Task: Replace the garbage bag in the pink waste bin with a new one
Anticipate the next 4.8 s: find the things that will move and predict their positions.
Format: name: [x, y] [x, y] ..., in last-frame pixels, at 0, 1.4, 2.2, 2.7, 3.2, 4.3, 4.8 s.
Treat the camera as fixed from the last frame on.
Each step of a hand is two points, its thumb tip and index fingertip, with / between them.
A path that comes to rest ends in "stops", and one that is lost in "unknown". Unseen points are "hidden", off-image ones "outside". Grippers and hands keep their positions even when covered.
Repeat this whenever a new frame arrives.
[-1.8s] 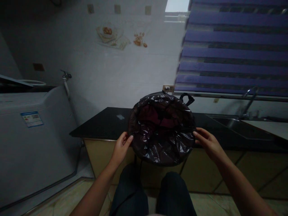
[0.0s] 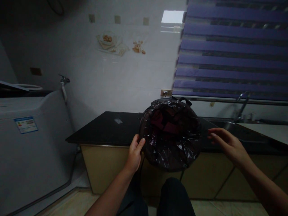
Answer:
right hand: [208, 133]/[209, 132] [173, 136]/[171, 137] [165, 137]/[164, 136] [163, 136]/[162, 134] [162, 135]/[162, 134] [160, 135]/[159, 131] [159, 134]/[156, 129]

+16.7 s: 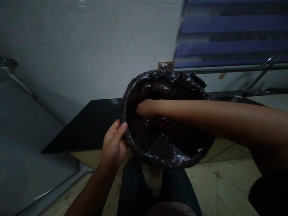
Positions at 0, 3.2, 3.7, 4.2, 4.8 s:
pink waste bin: [166, 119] [168, 130] [167, 130] [163, 126] [165, 127]
left hand: [127, 122]/[129, 119] [129, 140]/[129, 136] [130, 144]/[130, 140] [129, 144]/[129, 139] [132, 146]/[130, 142]
right hand: [139, 118]/[141, 116] [143, 132]/[145, 128] [144, 139]/[144, 132] [145, 142]/[144, 136] [148, 147]/[145, 143]

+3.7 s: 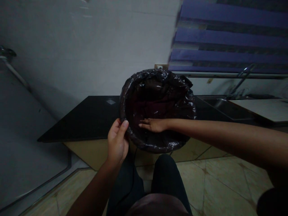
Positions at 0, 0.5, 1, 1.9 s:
right hand: [138, 125]/[139, 121] [140, 128]/[139, 126] [142, 133]/[139, 132] [146, 112]/[146, 123]

